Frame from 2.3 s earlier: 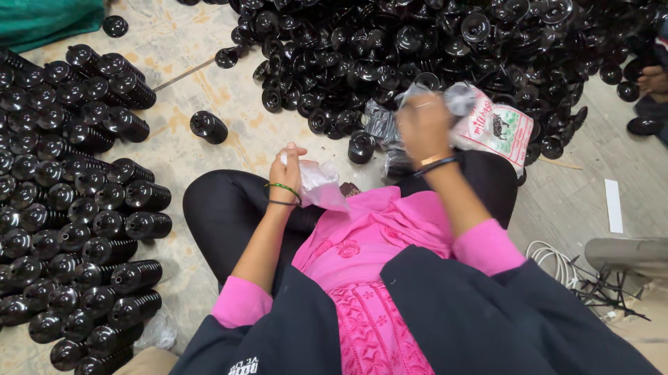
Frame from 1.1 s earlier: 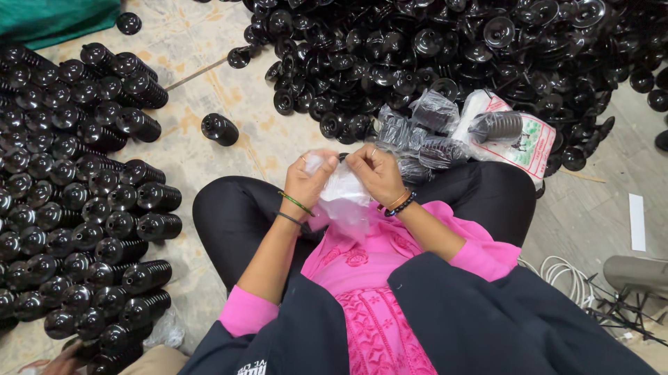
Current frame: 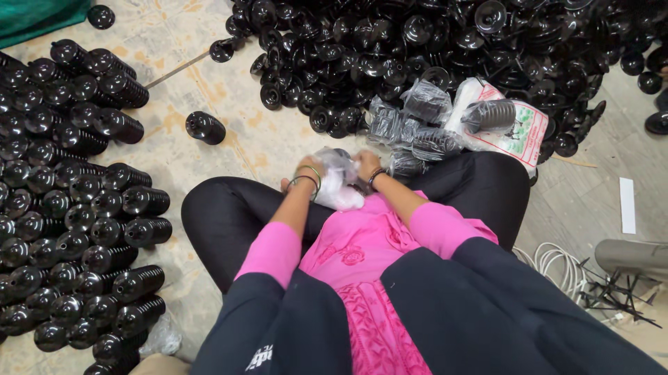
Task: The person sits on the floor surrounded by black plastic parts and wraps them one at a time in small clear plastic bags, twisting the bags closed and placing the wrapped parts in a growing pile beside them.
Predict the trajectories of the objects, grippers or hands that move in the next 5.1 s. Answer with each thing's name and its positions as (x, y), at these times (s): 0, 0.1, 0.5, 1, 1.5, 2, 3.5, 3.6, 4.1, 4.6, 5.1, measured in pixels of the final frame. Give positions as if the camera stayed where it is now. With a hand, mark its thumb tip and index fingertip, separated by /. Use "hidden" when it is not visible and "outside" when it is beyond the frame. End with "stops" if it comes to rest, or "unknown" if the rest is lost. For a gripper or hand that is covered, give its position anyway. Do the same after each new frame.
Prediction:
bunch of clear plastic bags: (336, 187) (336, 188) (348, 186) (317, 185) (336, 212) (342, 202) (334, 194) (336, 215) (335, 208) (325, 210) (347, 210)
stack of black plastic discs: (336, 165) (339, 165) (347, 147) (342, 148) (360, 182) (353, 188) (346, 158) (344, 165) (353, 189) (356, 196) (359, 186)
left hand: (323, 160)/(319, 160) (324, 165)/(318, 166) (322, 136)/(329, 133) (317, 152)/(314, 156) (353, 178)/(348, 173) (340, 166)/(332, 168) (328, 160)/(320, 167) (328, 157)/(330, 161) (350, 173)/(342, 169) (345, 176)/(337, 176) (338, 163)/(333, 163)
right hand: (349, 155)/(353, 151) (347, 163)/(351, 155) (351, 142)/(352, 134) (376, 157)/(381, 154) (359, 163)/(357, 154) (349, 176)/(353, 171) (369, 152)/(374, 152) (363, 169)/(367, 167) (359, 176)/(356, 165) (356, 186)/(356, 183) (356, 172)/(357, 165)

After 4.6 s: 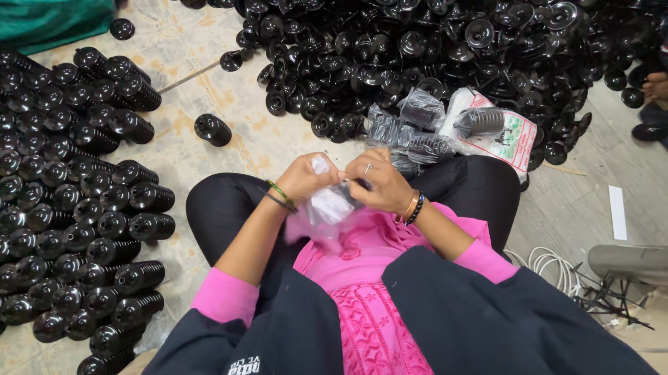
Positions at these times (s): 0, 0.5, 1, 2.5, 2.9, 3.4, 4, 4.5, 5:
bunch of clear plastic bags: (324, 206) (345, 206) (336, 197) (222, 249) (225, 236) (263, 193) (207, 149) (232, 151) hidden
stack of black plastic discs: (353, 192) (356, 182) (360, 158) hidden hidden hidden hidden hidden hidden
cluster of black disc stacks: (113, 210) (113, 210) (113, 210) (94, 194) (139, 163) (228, 132) (262, 133) (262, 133) (286, 152)
stack of black plastic discs: (132, 126) (132, 126) (132, 126) (132, 126) (132, 126) (132, 126) (132, 126) (228, 91) (261, 93)
left hand: (344, 174)/(336, 174) (337, 161)/(332, 161) (338, 163)/(328, 163) (207, 232)/(165, 241) (222, 206)/(167, 199) (273, 197)/(239, 170) (203, 121)/(161, 95) (249, 132)/(244, 103) (268, 139)/(271, 114)
right hand: (353, 182)/(353, 178) (353, 168)/(355, 162) (390, 140)/(392, 142) (109, 206)/(86, 190) (154, 172)/(136, 155) (223, 139)/(211, 115) (226, 88)/(235, 76) (264, 122)/(278, 118) (286, 125)/(302, 112)

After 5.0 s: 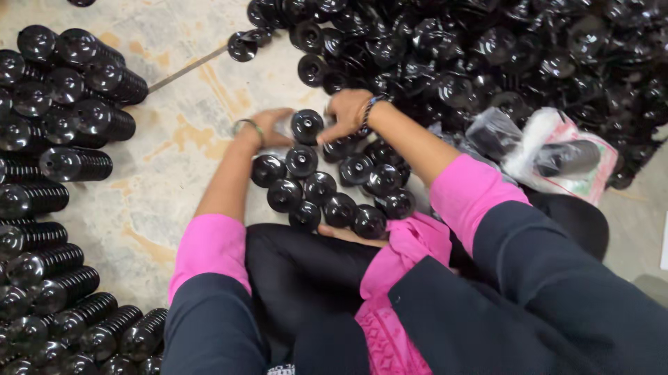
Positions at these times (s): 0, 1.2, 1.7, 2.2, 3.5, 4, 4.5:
bunch of clear plastic bags: hidden (318, 216) (366, 228) (362, 234) (380, 236) (402, 266) (408, 274)
stack of black plastic discs: hidden (361, 174) (361, 174) (361, 174) (392, 197) (430, 230) (443, 245)
cluster of black disc stacks: (329, 187) (300, 156) stops
stack of black plastic discs: (307, 126) (395, 195) stops
left hand: (288, 142)/(290, 110) (337, 196)/(315, 191) (359, 205)/(361, 206) (349, 216)/(350, 211) (385, 216)/(363, 185) (412, 247)/(389, 207) (420, 254)/(395, 213)
right hand: (321, 143)/(337, 120) (379, 172)/(378, 140) (391, 107)/(392, 84) (372, 145)/(372, 127) (415, 181)/(402, 174) (444, 219)/(438, 197) (441, 236)/(447, 206)

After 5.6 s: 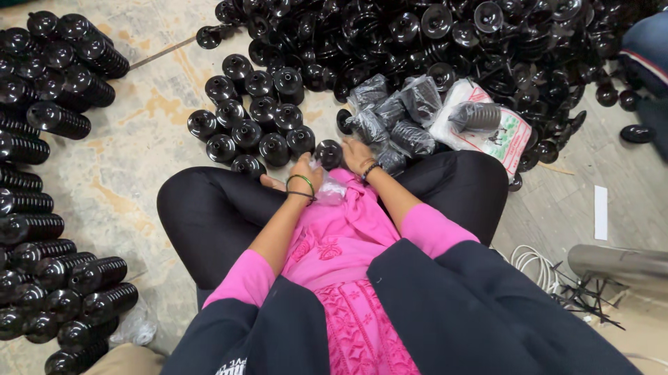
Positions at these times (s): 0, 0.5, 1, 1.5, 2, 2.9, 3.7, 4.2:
bunch of clear plastic bags: (328, 187) (316, 173) (322, 185) (331, 205) (314, 246) (338, 210) (334, 228) (329, 225)
stack of black plastic discs: (329, 154) (330, 156) (330, 156) (330, 156) (330, 156) (337, 166) (349, 209) (341, 201)
left hand: (319, 166)/(307, 151) (303, 146)/(300, 148) (317, 164)/(315, 163) (317, 177)/(324, 194) (305, 220)/(309, 227) (309, 152)/(315, 152) (341, 179)/(343, 181) (331, 183)/(320, 183)
right hand: (336, 137)/(336, 135) (348, 169)/(354, 166) (344, 161)/(342, 158) (349, 165)/(345, 177) (372, 205)/(369, 208) (354, 150)/(349, 148) (353, 166)/(356, 163) (339, 185)/(339, 183)

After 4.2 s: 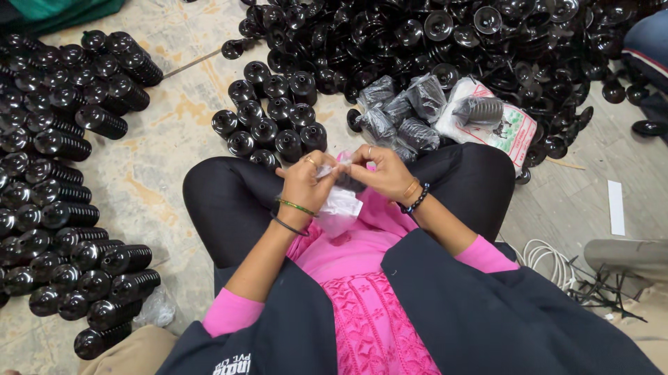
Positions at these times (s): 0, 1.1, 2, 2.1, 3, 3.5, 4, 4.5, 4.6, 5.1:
bunch of clear plastic bags: (338, 208) (342, 204) (335, 202) (339, 203) (339, 209) (333, 201) (314, 201) (320, 170) (328, 165) (325, 170)
stack of black plastic discs: (349, 179) (337, 168) (345, 182) (346, 184) (341, 171) (343, 160) (427, 95) (396, 106) stops
stack of black plastic discs: hidden hidden hidden hidden hidden hidden (314, 139) (331, 146) hidden hidden
left hand: (340, 168)/(330, 169) (336, 161)/(330, 163) (338, 166)/(329, 163) (341, 168)/(333, 165) (340, 166)/(331, 168) (319, 159)/(313, 165) (273, 161)/(287, 167) (309, 154)/(307, 154) (316, 148)/(313, 150) (316, 149)/(311, 146)
right hand: (348, 170)/(348, 169) (346, 168)/(346, 158) (349, 170)/(346, 157) (348, 168)/(346, 164) (348, 164)/(348, 158) (368, 147)/(371, 147) (332, 132)/(341, 111) (336, 140)/(335, 137) (344, 136)/(331, 142) (346, 137)/(332, 146)

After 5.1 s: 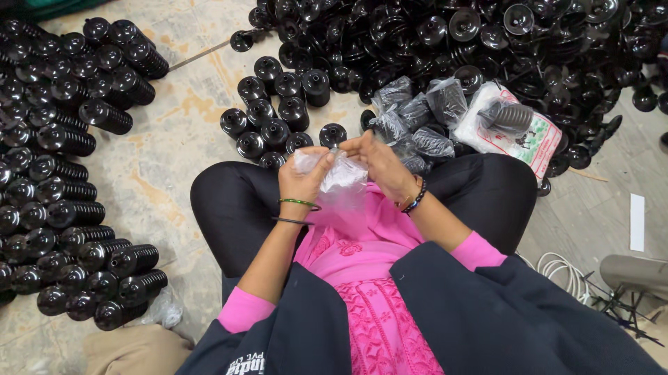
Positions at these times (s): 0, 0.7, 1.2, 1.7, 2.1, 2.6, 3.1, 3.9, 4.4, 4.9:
bunch of clear plastic bags: (338, 179) (342, 197) (343, 192) (330, 253) (343, 205) (349, 188) (346, 184) (349, 178) (303, 205) (327, 196)
stack of black plastic discs: hidden hidden hidden (348, 155) (348, 155) (348, 155) (348, 155) (339, 152) (345, 198) (351, 180)
left hand: (330, 158)/(325, 154) (333, 158)/(328, 163) (330, 157)/(329, 172) (323, 229)/(320, 242) (329, 166)/(331, 170) (328, 159)/(328, 163) (315, 162)/(317, 164) (321, 150)/(322, 149) (322, 154)/(326, 152) (336, 138)/(337, 147)
right hand: (362, 145)/(346, 154) (350, 163)/(345, 158) (352, 158)/(352, 163) (378, 212)/(375, 218) (364, 147)/(368, 149) (358, 139)/(364, 152) (352, 139)/(358, 144) (345, 133)/(347, 138) (369, 139)/(365, 144) (372, 160)/(373, 157)

